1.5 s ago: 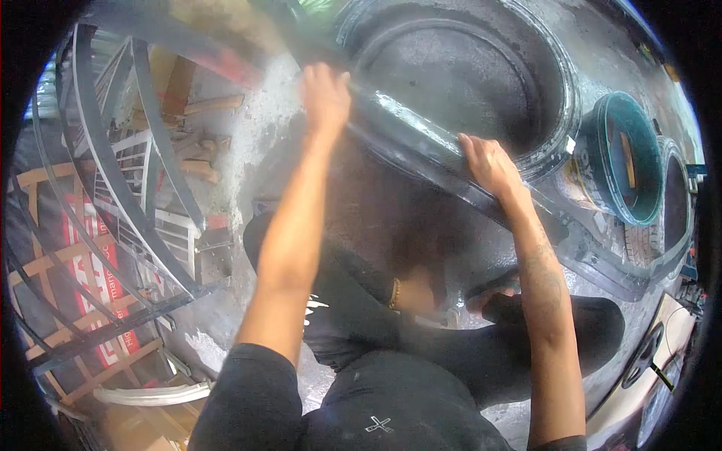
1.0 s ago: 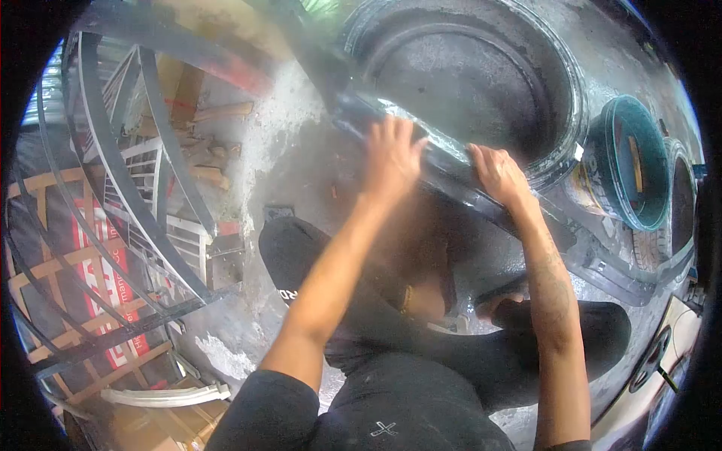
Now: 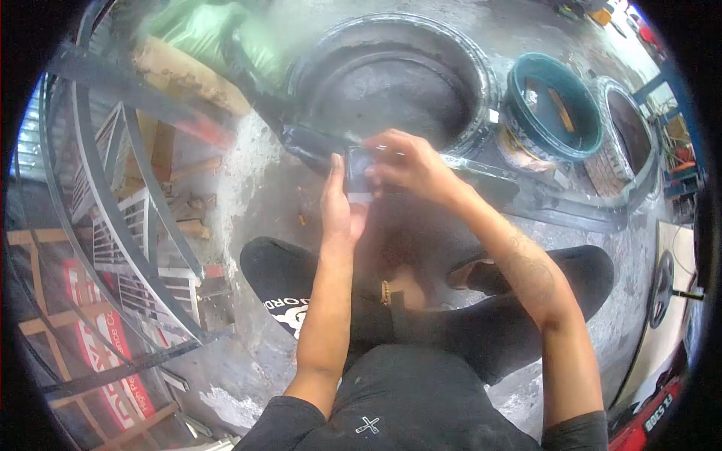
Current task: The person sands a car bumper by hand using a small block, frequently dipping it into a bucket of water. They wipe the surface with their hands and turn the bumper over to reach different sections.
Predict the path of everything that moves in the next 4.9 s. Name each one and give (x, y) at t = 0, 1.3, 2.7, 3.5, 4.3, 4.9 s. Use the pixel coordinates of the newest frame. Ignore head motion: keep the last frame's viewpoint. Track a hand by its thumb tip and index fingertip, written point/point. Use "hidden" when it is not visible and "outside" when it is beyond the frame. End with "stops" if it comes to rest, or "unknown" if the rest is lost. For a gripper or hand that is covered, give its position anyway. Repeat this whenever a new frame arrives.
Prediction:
small grey sanding block: (359, 180) (331, 138) (322, 206) (416, 211) (407, 206) (389, 216)
dark sandpaper sheet: (360, 169) (467, 124) (538, 98) (537, 105) (421, 227) (407, 207)
left hand: (327, 157)/(353, 151) (337, 148)/(331, 129) (323, 210)/(315, 199) (416, 217)/(417, 205) (413, 215)/(415, 202) (392, 198)/(399, 192)
right hand: (370, 177)/(368, 149) (465, 132)/(474, 139) (530, 119)/(531, 112) (540, 109)/(541, 101) (426, 227)/(427, 218) (432, 214)/(434, 197)

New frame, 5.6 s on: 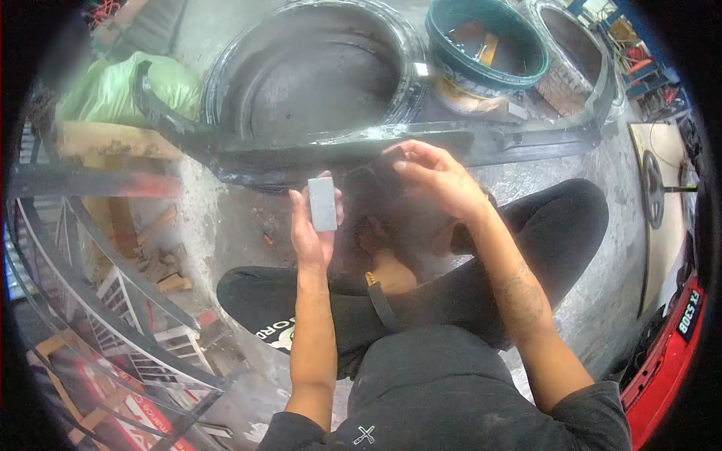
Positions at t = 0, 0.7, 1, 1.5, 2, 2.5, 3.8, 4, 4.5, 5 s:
small grey sanding block: (323, 204) (364, 198) (339, 197) (348, 201) (375, 215) (370, 203) (254, 222) (253, 218) stops
dark sandpaper sheet: (378, 180) (381, 199) (367, 196) (381, 176) (371, 181) (359, 192) (253, 221) (251, 218) stops
small white soap bar: (421, 69) (421, 69) (421, 69) (421, 69) (421, 69) (421, 69) (414, 67) (394, 83) (319, 151) hidden
left hand: (289, 192)/(325, 176) (369, 197)/(368, 171) (335, 189)/(334, 163) (354, 203)/(345, 167) (360, 208)/(375, 177) (331, 185)/(364, 163) (257, 213)/(259, 210) (256, 210)/(259, 210) (257, 207)/(263, 209) (255, 207)/(265, 212)
right hand: (393, 169)/(383, 156) (381, 196)/(376, 166) (387, 187)/(391, 178) (392, 177)/(390, 162) (386, 180)/(392, 163) (384, 178)/(386, 178) (409, 67)/(415, 59) (410, 66)/(416, 59) (324, 158)/(309, 153) (375, 177)/(358, 172)

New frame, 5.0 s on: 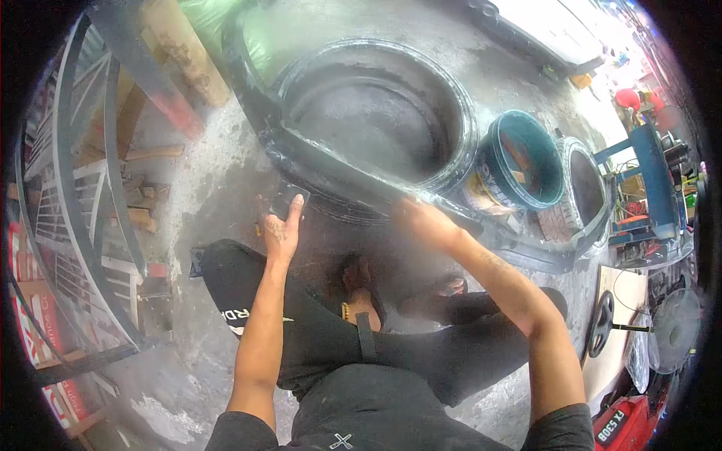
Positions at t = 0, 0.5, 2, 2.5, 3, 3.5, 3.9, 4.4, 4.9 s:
small grey sanding block: (290, 202) (285, 205) (246, 179) (312, 192) (367, 164) (333, 222) (343, 305) (275, 308) (277, 286)
dark sandpaper sheet: (289, 201) (284, 204) (236, 179) (297, 202) (358, 163) (326, 224) (337, 320) (271, 330) (275, 299)
low beige plastic stool: hidden hidden hidden (363, 334) (362, 337) (395, 346) (389, 342) (390, 343) (413, 356)
left hand: (298, 195)/(297, 205) (293, 201)/(291, 202) (244, 166)/(247, 156) (334, 200)/(297, 149) (376, 175)/(362, 152) (351, 221)/(311, 220) (353, 310)/(319, 291) (288, 313)/(254, 299) (286, 290)/(255, 284)
right hand: (405, 226)/(393, 216) (368, 206)/(361, 203) (527, 319)/(534, 310) (492, 322)/(500, 315) (480, 341)/(487, 333) (492, 327)/(497, 319) (497, 300)/(502, 290) (502, 301)/(506, 291) (503, 308)/(508, 297)

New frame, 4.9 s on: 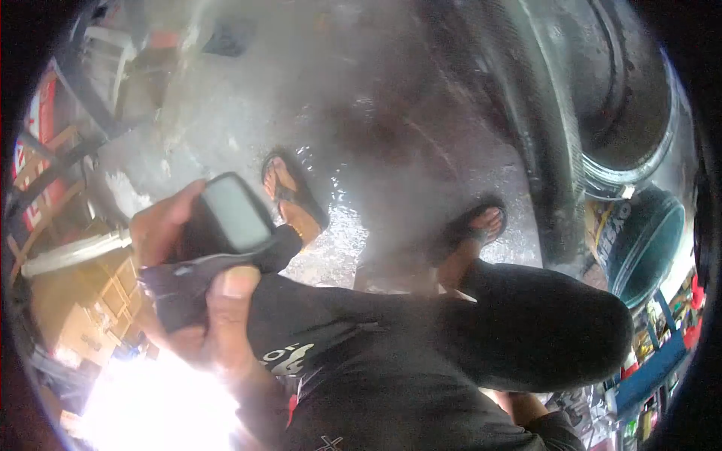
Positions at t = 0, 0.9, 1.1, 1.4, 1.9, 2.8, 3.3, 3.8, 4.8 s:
small grey sanding block: (226, 225) (359, 410) (430, 284) (441, 262) (546, 203) (500, 74) hidden hidden hidden
dark sandpaper sheet: (203, 276) (356, 410) (428, 284) (440, 262) (545, 203) (500, 74) hidden hidden hidden
left hand: (236, 267)/(181, 188) (388, 408)/(367, 420) (450, 295)/(446, 273) (454, 275)/(452, 244) (572, 242)/(543, 186) (517, 91)/(493, 46) (516, 51)/(489, 16) (510, 60)/(485, 38) (553, 169)/(542, 156)
right hand: (502, 316)/(514, 309) (574, 315)/(580, 300) (638, 329)/(644, 310) (626, 258)/(617, 255) (657, 255)/(652, 248) (556, 102)/(573, 67) (564, 93)/(576, 62) (575, 109)/(564, 74) (579, 103)/(562, 71)

